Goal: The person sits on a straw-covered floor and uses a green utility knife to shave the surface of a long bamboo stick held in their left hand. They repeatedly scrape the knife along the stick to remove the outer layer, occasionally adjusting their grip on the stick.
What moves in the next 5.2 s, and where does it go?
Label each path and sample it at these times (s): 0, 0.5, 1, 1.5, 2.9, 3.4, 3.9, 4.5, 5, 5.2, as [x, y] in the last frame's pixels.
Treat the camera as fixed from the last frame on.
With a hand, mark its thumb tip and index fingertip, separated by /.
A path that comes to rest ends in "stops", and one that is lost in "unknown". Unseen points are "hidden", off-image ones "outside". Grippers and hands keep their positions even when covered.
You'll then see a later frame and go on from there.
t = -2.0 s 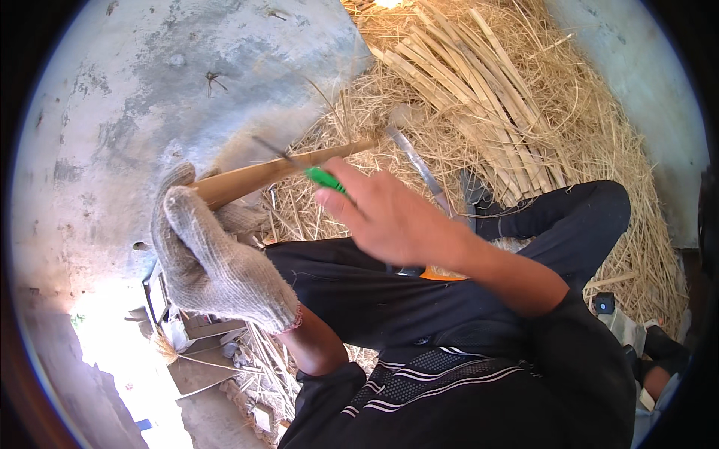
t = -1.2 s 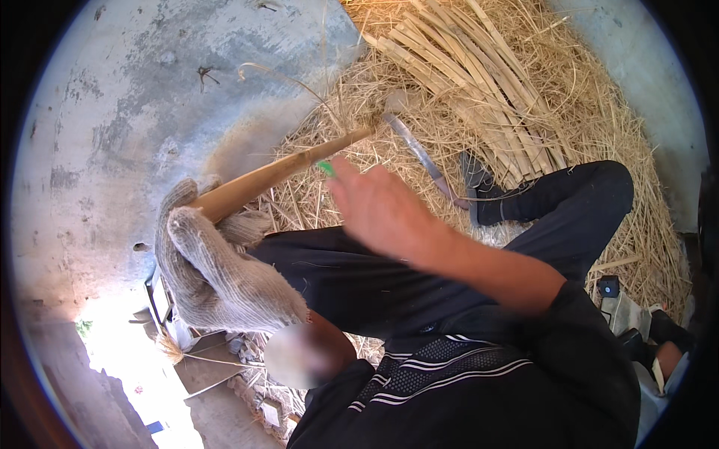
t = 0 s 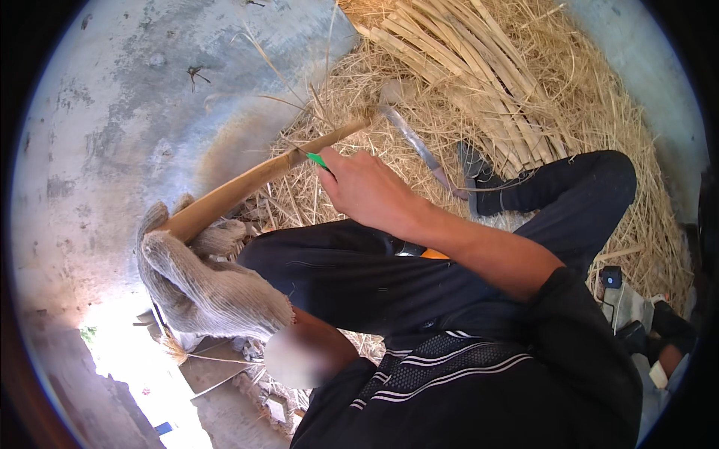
long bamboo stick: [270, 171] [263, 177] [269, 170] [248, 190] [281, 186] [272, 198] [270, 198] [278, 199] [275, 186] [274, 190]
green utility knife: [316, 158] [326, 157] [355, 137] [287, 186] [391, 187] [278, 233] [275, 231] [273, 229] [281, 196] [312, 184]
left hand: [146, 235]/[157, 211] [147, 243]/[156, 219] [145, 245]/[154, 222] [169, 255]/[167, 250] [200, 243]/[190, 240] [208, 256]/[190, 257] [193, 255]/[186, 254] [195, 251]/[192, 247] [189, 241]/[180, 227] [187, 240]/[178, 227]
right hand: [323, 176]/[333, 167] [330, 170]/[337, 162] [362, 151]/[363, 144] [301, 215]/[322, 201] [389, 200]/[394, 190] [294, 271]/[312, 250] [306, 244]/[319, 224] [304, 245]/[316, 228] [314, 216]/[328, 203] [330, 205]/[338, 195]

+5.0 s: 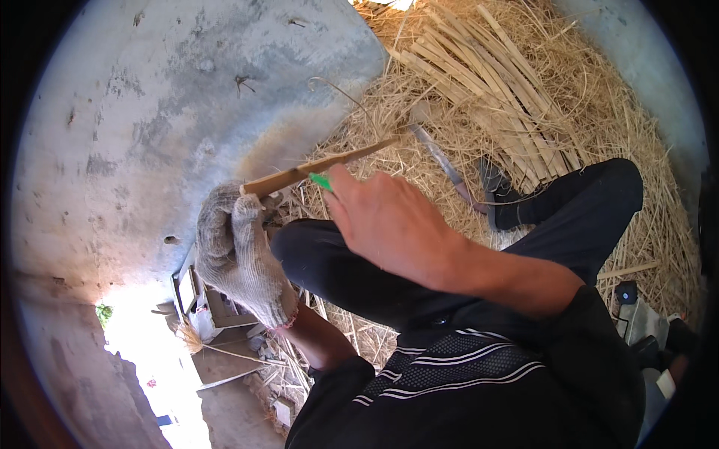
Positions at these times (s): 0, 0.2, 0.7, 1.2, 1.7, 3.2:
green utility knife: [318, 180] [343, 175] [329, 179] [345, 176] [346, 180] [330, 181]
left hand: [240, 200]/[233, 189] [240, 197]/[234, 188] [252, 193]/[243, 186] [253, 194]/[246, 188] [237, 199]/[229, 191] [242, 184]/[229, 175]
right hand: [342, 197]/[355, 190] [357, 192]/[364, 186] [337, 203]/[349, 192] [348, 203]/[361, 191] [352, 201]/[362, 192] [334, 204]/[343, 190]

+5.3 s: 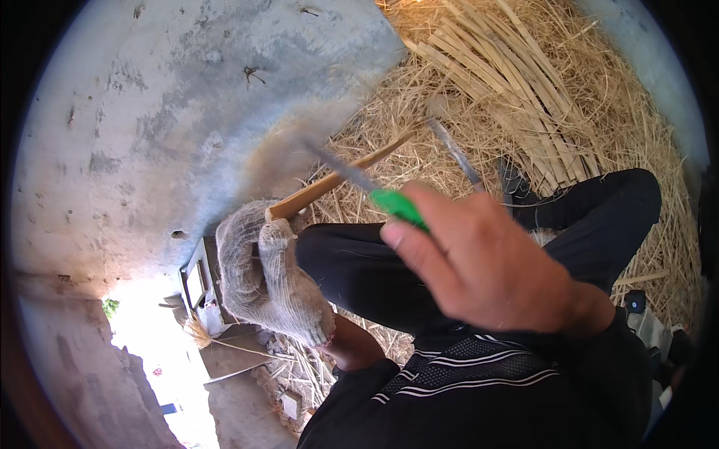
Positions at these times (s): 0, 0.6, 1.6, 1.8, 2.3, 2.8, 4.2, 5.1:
long bamboo stick: [337, 178] [355, 179] [354, 175] [358, 178] [357, 177] [352, 170] [357, 164] [345, 160]
green utility knife: [388, 201] [336, 232] [365, 232] [348, 237] [339, 227] [344, 208] [368, 189] [375, 164]
left hand: [276, 218]/[261, 208] [306, 225]/[286, 212] [298, 220]/[285, 211] [308, 223]/[291, 210] [300, 218]/[282, 209] [281, 209]/[268, 203] [283, 199]/[272, 192] [259, 204]/[253, 196]
right hand: [391, 242]/[406, 230] [343, 277]/[357, 245] [372, 276]/[381, 251] [352, 283]/[365, 258] [354, 263]/[368, 240] [361, 237]/[380, 224] [367, 221]/[379, 205] [374, 189]/[385, 184]

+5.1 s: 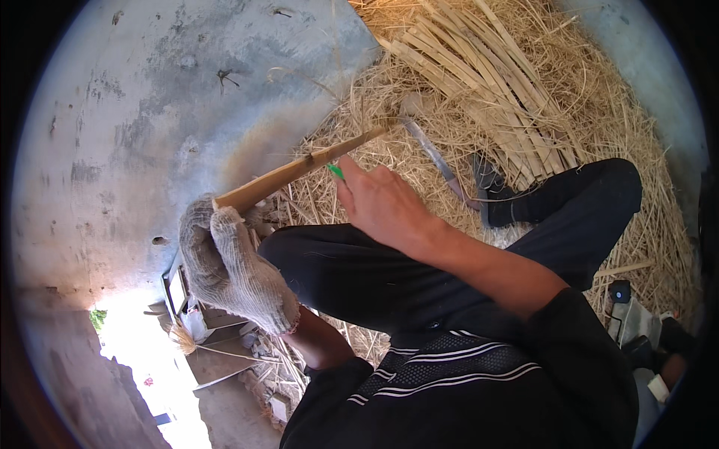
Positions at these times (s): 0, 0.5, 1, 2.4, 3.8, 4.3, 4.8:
long bamboo stick: [298, 168] [295, 175] [286, 174] [257, 170] [266, 222] [264, 241] [272, 214]
green utility knife: [334, 169] [334, 171] [332, 161] [359, 177] [319, 216] [336, 199] [336, 215]
left hand: [218, 215]/[214, 208] [214, 217]/[208, 208] [201, 199]/[205, 187] [123, 162]/[181, 185] [97, 262]/[143, 295] [97, 337]/[156, 352] [126, 267]/[176, 286]
right hand: [334, 194]/[346, 188] [338, 184]/[349, 176] [336, 171]/[348, 168] [358, 202]/[363, 185] [332, 243]/[345, 226] [344, 230]/[346, 210] [344, 243]/[348, 223]

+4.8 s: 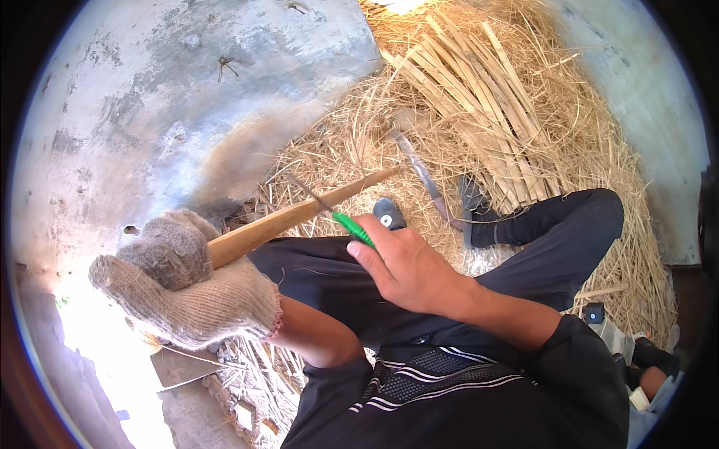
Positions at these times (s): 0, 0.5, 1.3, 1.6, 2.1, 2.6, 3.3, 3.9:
long bamboo stick: [298, 213] [306, 222] [309, 226] [315, 227] [349, 221] [330, 205] [322, 195] [325, 183]
green utility knife: [346, 221] [330, 219] [341, 212] [357, 216] [397, 203] [370, 203] [380, 182] [358, 180]
left hand: [106, 260]/[171, 290] [103, 257]/[173, 293] [101, 281]/[181, 312] [106, 280]/[186, 313] [116, 271]/[202, 301] [105, 234]/[170, 254] [96, 174]/[157, 206] [90, 166]/[165, 214]
right hand: [353, 252]/[356, 231] [354, 240]/[362, 223] [350, 243]/[360, 228] [368, 240]/[378, 228] [401, 217]/[410, 211] [376, 224]/[384, 213] [386, 190]/[387, 189] [355, 204]/[366, 196]

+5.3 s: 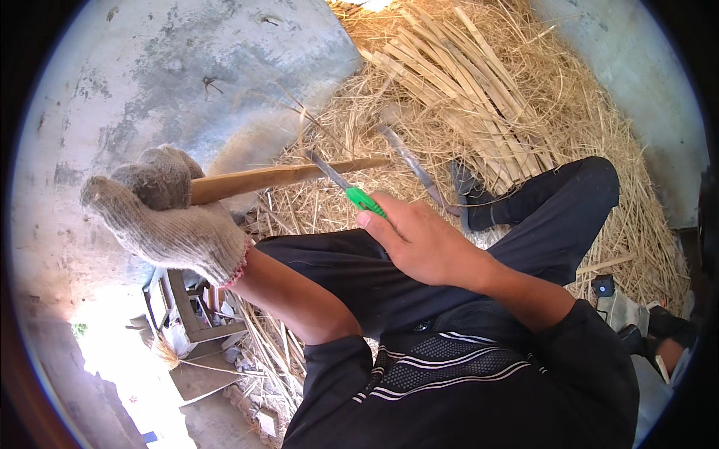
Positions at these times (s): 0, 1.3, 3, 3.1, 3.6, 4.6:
long bamboo stick: [284, 175] [302, 176] [313, 170] [297, 169] [299, 172] [283, 99]
green utility knife: [358, 198] [336, 189] [380, 173] [373, 173] [348, 174] [429, 217]
left hand: [86, 189]/[151, 216] [87, 212]/[170, 245] [99, 164]/[163, 216] [104, 141]/[158, 187] [106, 157]/[156, 167] [124, 48]/[138, 51]
right hand: [361, 218]/[368, 219] [347, 211]/[355, 202] [382, 184]/[388, 181] [372, 181]/[374, 195] [358, 189]/[367, 185] [418, 207]/[425, 206]

